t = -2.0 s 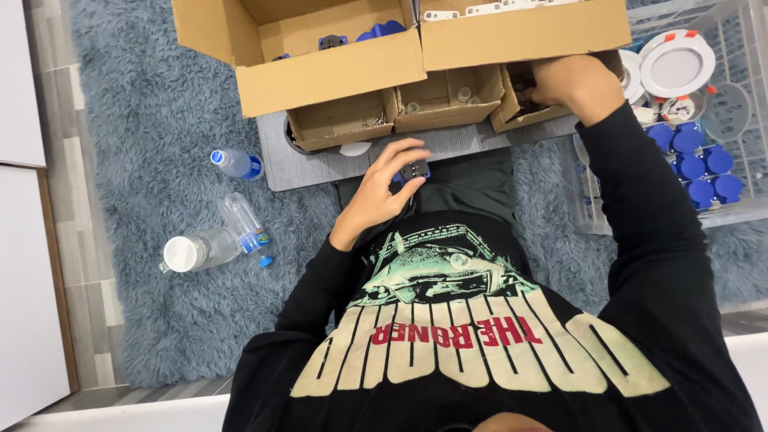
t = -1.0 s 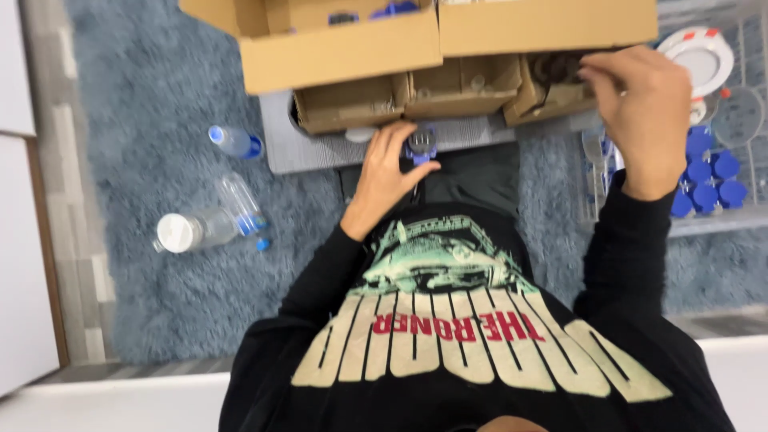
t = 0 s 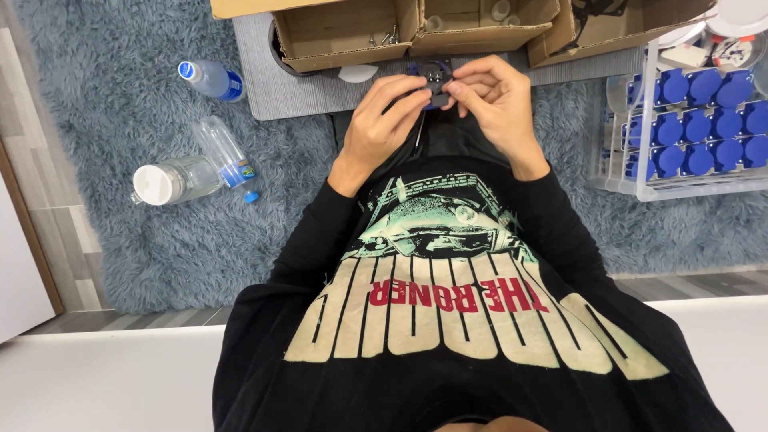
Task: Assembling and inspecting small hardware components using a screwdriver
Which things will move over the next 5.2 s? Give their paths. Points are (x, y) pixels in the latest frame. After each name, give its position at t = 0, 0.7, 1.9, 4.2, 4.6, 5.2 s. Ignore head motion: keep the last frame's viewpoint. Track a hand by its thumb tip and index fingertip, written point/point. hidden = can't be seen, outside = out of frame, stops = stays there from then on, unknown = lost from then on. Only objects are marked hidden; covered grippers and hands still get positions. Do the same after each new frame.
blue socket cover with black terminal core: (433, 82) (432, 83) (431, 85) (445, 149) (435, 137) (409, 124)
thin black rubber gasket: (436, 86) (433, 81) (431, 85) (441, 150) (432, 139) hidden
left hand: (424, 99)/(427, 91) (418, 93)/(424, 88) (417, 104)/(419, 104) (449, 180)/(440, 122) (437, 166)/(432, 112) (430, 155)/(402, 84)
right hand: (447, 86)/(455, 77) (451, 81)/(449, 77) (457, 91)/(447, 95) unknown

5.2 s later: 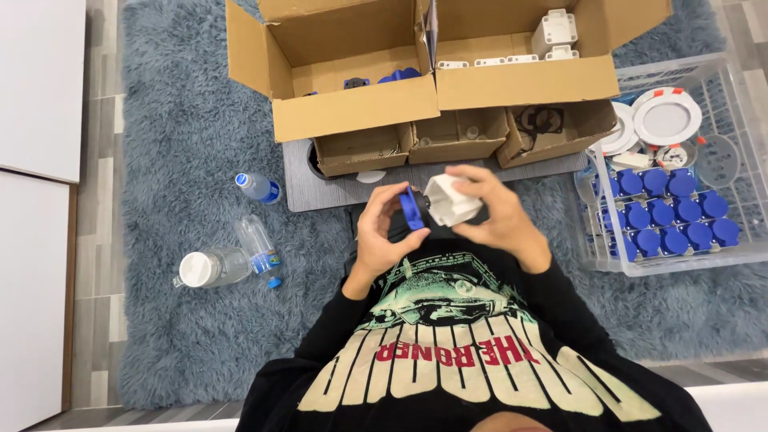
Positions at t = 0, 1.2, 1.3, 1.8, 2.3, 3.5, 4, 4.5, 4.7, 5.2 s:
blue socket cover with black terminal core: (413, 209) (411, 232) (412, 229) (411, 217) (430, 200) (412, 201) (408, 201) (412, 203) stops
white plastic socket housing: (451, 199) (425, 219) (422, 216) (420, 205) (439, 188) (428, 192) stops
left hand: (430, 231)/(407, 182) (430, 257)/(425, 190) (433, 251)/(422, 188) (431, 232)/(416, 190) (455, 213)/(438, 173) (431, 199)/(425, 174) (426, 198)/(420, 174) (433, 204)/(422, 174) (436, 207)/(423, 176) (440, 213)/(425, 180)
right hand: (447, 219)/(451, 184) (423, 247)/(417, 212) (423, 256)/(415, 211) (436, 220)/(424, 191) (428, 129)/(444, 144) (447, 193)/(447, 181) (446, 194)/(445, 185) (445, 198)/(441, 192) (446, 200)/(442, 195) (444, 205)/(443, 201)

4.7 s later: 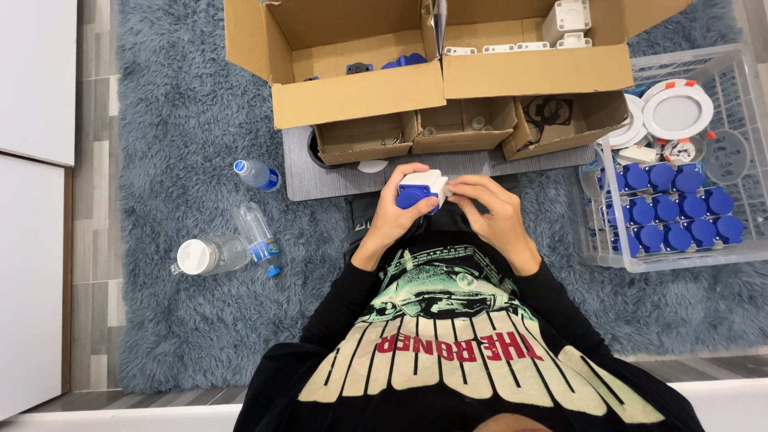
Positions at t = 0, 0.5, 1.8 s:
right hand: (450, 194)/(446, 189) (446, 199)/(446, 194) (446, 214)/(435, 200)

